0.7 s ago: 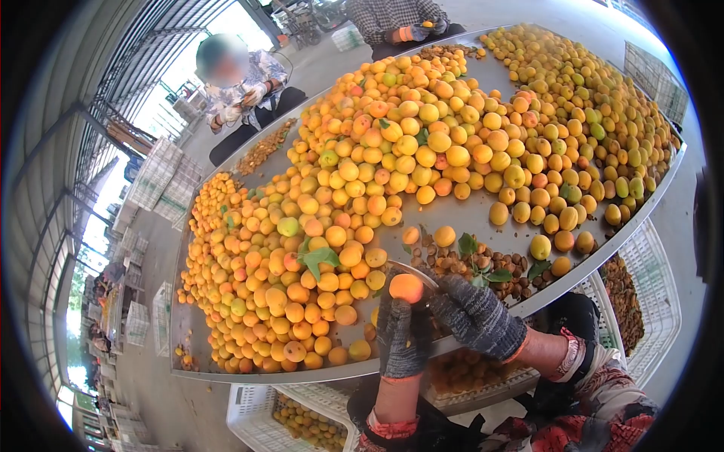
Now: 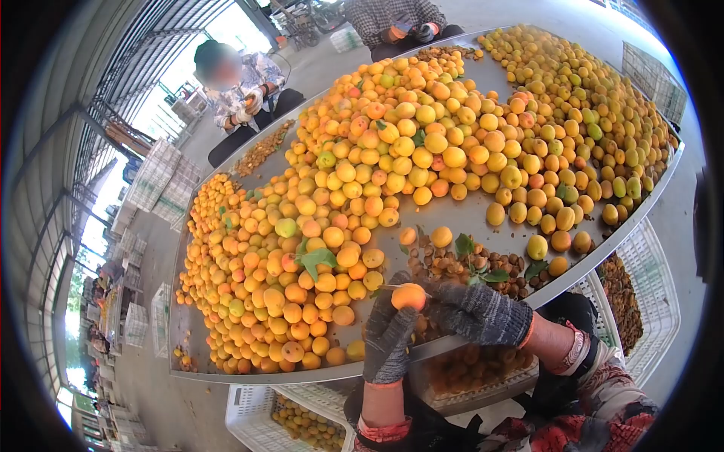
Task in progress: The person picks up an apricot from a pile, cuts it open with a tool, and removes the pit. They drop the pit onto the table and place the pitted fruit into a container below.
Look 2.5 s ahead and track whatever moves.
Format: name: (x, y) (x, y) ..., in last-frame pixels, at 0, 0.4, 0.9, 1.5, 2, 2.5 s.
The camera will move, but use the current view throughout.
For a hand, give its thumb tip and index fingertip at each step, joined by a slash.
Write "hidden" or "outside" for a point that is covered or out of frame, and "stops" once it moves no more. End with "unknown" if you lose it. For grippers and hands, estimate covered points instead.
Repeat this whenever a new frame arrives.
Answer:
orange-red apricot: (408, 297) (409, 280) (410, 281) (412, 284) (407, 281) (451, 291)
curved metal knife: (421, 292) (421, 277) (421, 284) (423, 290) (430, 289) (448, 264)
left hand: (408, 306)/(402, 285) (409, 288)/(412, 273) (403, 285)/(413, 277) (400, 284)/(405, 277) (402, 284)/(408, 278) (434, 305)/(433, 288)
right hand: (447, 319)/(428, 293) (438, 314)/(426, 281) (430, 316)/(424, 288) (440, 319)/(426, 286) (445, 318)/(436, 304) (449, 314)/(439, 275)

